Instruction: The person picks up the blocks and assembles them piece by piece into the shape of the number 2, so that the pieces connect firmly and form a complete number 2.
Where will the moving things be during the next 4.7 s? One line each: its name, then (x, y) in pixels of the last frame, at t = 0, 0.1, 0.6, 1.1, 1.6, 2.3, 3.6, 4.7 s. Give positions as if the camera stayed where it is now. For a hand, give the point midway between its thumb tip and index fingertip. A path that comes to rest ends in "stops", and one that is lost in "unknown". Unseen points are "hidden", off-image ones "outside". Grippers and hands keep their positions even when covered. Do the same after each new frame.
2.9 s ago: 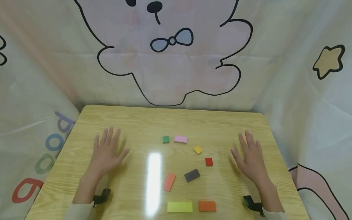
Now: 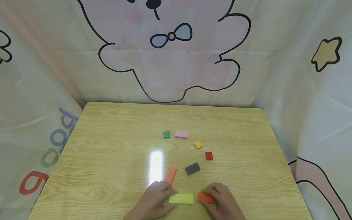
left hand: (179, 202) (179, 201) (180, 201) (180, 200) (180, 199) (180, 198) (173, 175) (178, 178)
right hand: (203, 200) (203, 200) (202, 200) (201, 200) (200, 199) (201, 198) (195, 181) (194, 172)

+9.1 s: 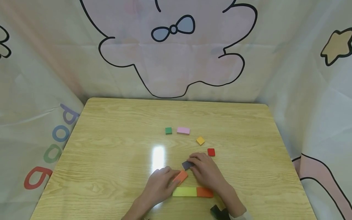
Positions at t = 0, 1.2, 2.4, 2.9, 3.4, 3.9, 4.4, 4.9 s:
red square block: (211, 152) (211, 152) (211, 152) (211, 152) (211, 153) (210, 153) (205, 153) (200, 152)
left hand: (183, 179) (183, 179) (181, 178) (179, 175) (171, 166) (169, 164) (168, 160) (168, 156)
right hand: (191, 166) (195, 167) (202, 161) (212, 153) (213, 153) (210, 154) (205, 154) (201, 154)

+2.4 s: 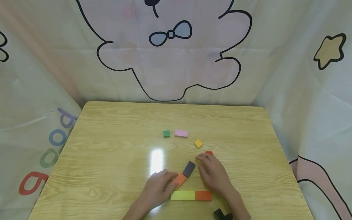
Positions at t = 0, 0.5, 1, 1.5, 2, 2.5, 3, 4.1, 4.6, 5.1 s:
red square block: (209, 154) (209, 155) (209, 155) (208, 155) (203, 156) (198, 155) (195, 155) (193, 156) stops
left hand: (180, 181) (177, 178) (169, 170) (167, 167) (166, 163) (166, 159) (166, 152) (168, 145) stops
right hand: (200, 164) (209, 156) (211, 156) (208, 156) (203, 157) (199, 156) (195, 156) (194, 157) (200, 149) (200, 144)

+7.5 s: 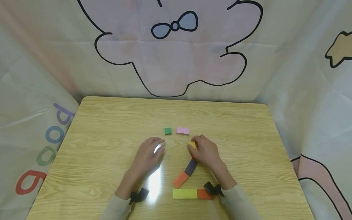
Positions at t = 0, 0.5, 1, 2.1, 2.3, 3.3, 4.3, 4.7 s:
pink rectangular block: (183, 131) (183, 131) (183, 131) (183, 131) (183, 131) (181, 133) (181, 140) (182, 140)
right hand: (192, 145) (192, 146) (192, 146) (189, 132) (188, 132) (184, 135) (185, 140) (184, 141)

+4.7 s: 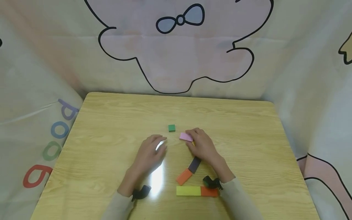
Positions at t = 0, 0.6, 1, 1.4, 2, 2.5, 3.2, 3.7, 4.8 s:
green square block: (172, 128) (172, 128) (172, 128) (172, 128) (172, 128) (173, 128) (174, 130) (174, 136) (176, 138)
left hand: (168, 143) (170, 144) (170, 144) (170, 143) (172, 132) (175, 128) (177, 133) (176, 139) (178, 140)
right hand: (188, 138) (191, 139) (192, 139) (190, 139) (193, 139) (199, 140) (203, 144) (205, 146) (214, 146)

